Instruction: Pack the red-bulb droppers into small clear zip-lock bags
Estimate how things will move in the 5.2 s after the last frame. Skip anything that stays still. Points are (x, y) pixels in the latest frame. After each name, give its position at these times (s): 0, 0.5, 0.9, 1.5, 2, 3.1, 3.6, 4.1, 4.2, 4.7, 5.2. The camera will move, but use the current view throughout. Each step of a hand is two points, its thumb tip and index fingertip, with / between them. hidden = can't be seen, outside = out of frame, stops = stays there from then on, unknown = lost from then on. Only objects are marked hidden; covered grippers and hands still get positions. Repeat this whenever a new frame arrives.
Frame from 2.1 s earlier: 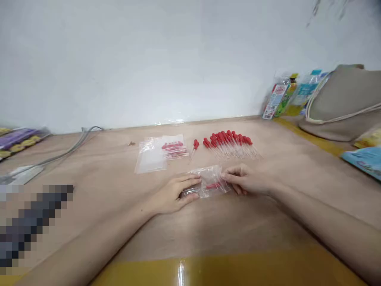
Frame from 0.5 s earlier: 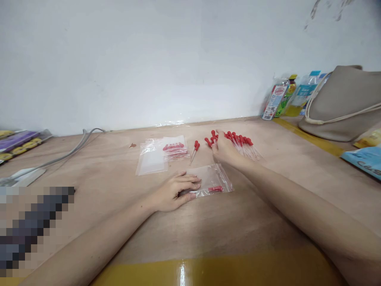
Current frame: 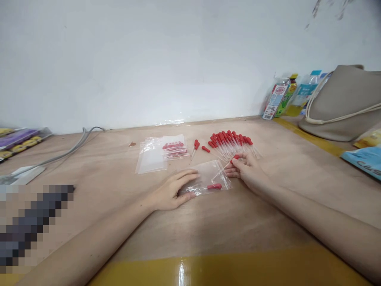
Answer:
red-bulb dropper: (228, 165) (212, 181) (207, 183) stops
red-bulb dropper: (210, 153) (210, 153) (210, 153) (209, 147) (230, 161) (216, 174) (204, 180) stops
red-bulb dropper: (195, 150) (195, 150) (195, 150) (195, 150) (195, 150) (195, 150) (195, 150) (195, 150) (195, 150) (202, 148) (234, 157)
right hand: (230, 160)/(235, 157) (220, 182)/(221, 180) (221, 168)/(219, 170) (206, 142)/(207, 142) (236, 152)/(242, 150) (222, 174)/(220, 172) (218, 175)/(215, 181) (210, 154)/(210, 154) (202, 148)/(204, 146) (204, 141)/(204, 144) (239, 148)/(245, 148)

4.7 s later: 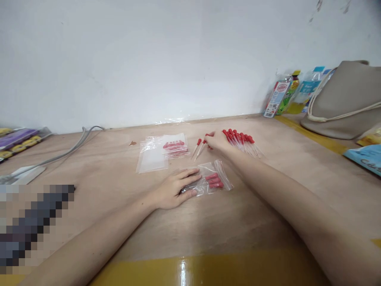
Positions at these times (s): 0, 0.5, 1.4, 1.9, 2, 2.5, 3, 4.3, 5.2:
red-bulb dropper: (202, 146) (236, 156) (212, 175) (206, 179) (203, 174) stops
red-bulb dropper: (197, 146) (197, 146) (197, 146) (197, 146) (197, 146) (197, 146) (198, 147) (218, 168) (204, 175)
right hand: (205, 140)/(204, 142) (241, 147)/(246, 146) (219, 173)/(217, 171) (217, 168)/(219, 171) (217, 171)/(219, 172) (216, 153)/(215, 153) (198, 148)/(198, 146) (218, 169)/(222, 167) (219, 159)/(219, 162)

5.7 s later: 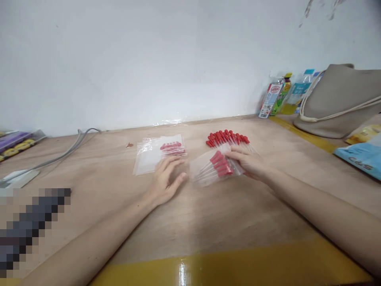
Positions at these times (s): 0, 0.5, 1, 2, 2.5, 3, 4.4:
small clear zip-lock bag: (215, 166) (194, 140) (187, 145) stops
small clear zip-lock bag: (149, 157) (150, 157) (150, 156) (202, 178) (202, 177) (203, 176) (207, 179)
red-bulb dropper: hidden hidden hidden (220, 137) (231, 156) (217, 169) (205, 183)
left hand: (183, 174)/(185, 163) (156, 159)/(147, 151) (142, 155)/(144, 153) (190, 192)/(198, 182) (190, 191)/(198, 179) (191, 191)/(197, 175) (190, 189)/(193, 181)
right hand: (224, 153)/(225, 155) (200, 138)/(200, 136) (198, 156)/(200, 158) (218, 140)/(221, 145) (226, 155)/(233, 143) (223, 171)/(218, 168) (225, 156)/(224, 156)

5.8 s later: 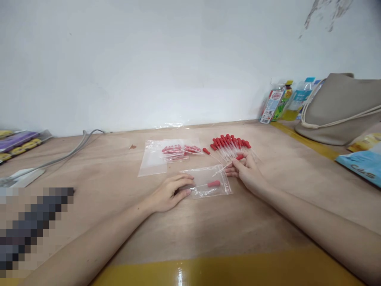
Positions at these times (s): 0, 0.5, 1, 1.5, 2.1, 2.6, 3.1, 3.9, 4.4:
red-bulb dropper: (233, 162) (211, 180) (207, 182) stops
red-bulb dropper: (211, 155) (211, 155) (211, 155) (211, 155) (238, 158) (222, 169) (209, 177) (204, 181) (204, 181)
left hand: (189, 191)/(197, 184) (190, 191)/(195, 178) (190, 191)/(196, 179) (190, 192)/(197, 184) (190, 191)/(197, 184) (191, 192)/(197, 180) (191, 190)/(196, 177) (191, 191)/(196, 182) (191, 191)/(190, 186)
right hand: (229, 158)/(236, 154) (219, 179)/(219, 175) (215, 176)/(218, 180) (213, 154)/(211, 153) (238, 149)/(237, 143) (228, 163)/(229, 161) (217, 174)/(218, 173) (225, 152)/(225, 153) (219, 148)/(219, 143)

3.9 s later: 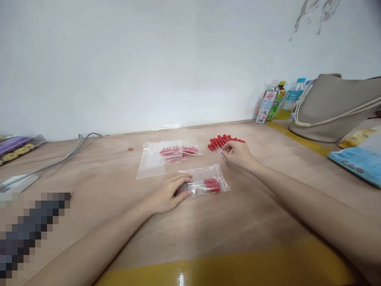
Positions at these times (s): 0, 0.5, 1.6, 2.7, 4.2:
red-bulb dropper: hidden (220, 144) (209, 176) (202, 177) hidden
red-bulb dropper: hidden hidden hidden (216, 147) (203, 174)
right hand: (223, 152)/(223, 153) (216, 148)/(216, 144) (217, 176)/(217, 175) (214, 148)/(215, 148) (210, 170)/(214, 170)

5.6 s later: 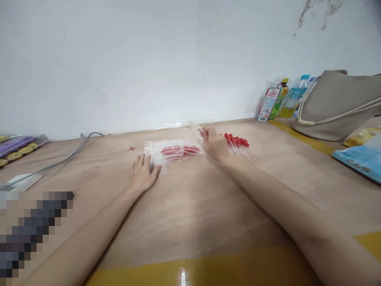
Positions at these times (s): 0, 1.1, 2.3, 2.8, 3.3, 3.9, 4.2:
small clear zip-lock bag: (203, 137) (193, 147) stops
small clear zip-lock bag: (154, 160) (204, 191) (206, 187) stops
red-bulb dropper: hidden (216, 152) (227, 169) (219, 181) (214, 186) stops
left hand: (157, 165)/(151, 158) (198, 202)/(201, 188) (199, 199)/(203, 182) (198, 199)/(203, 180) (198, 200)/(201, 185) (198, 201)/(202, 182) (199, 201)/(203, 181)
right hand: (204, 133)/(203, 132) (217, 151)/(220, 154) (229, 161)/(230, 161) (225, 183)/(224, 180) (222, 184)/(217, 182) (218, 173)/(221, 178) (217, 184)/(222, 179)

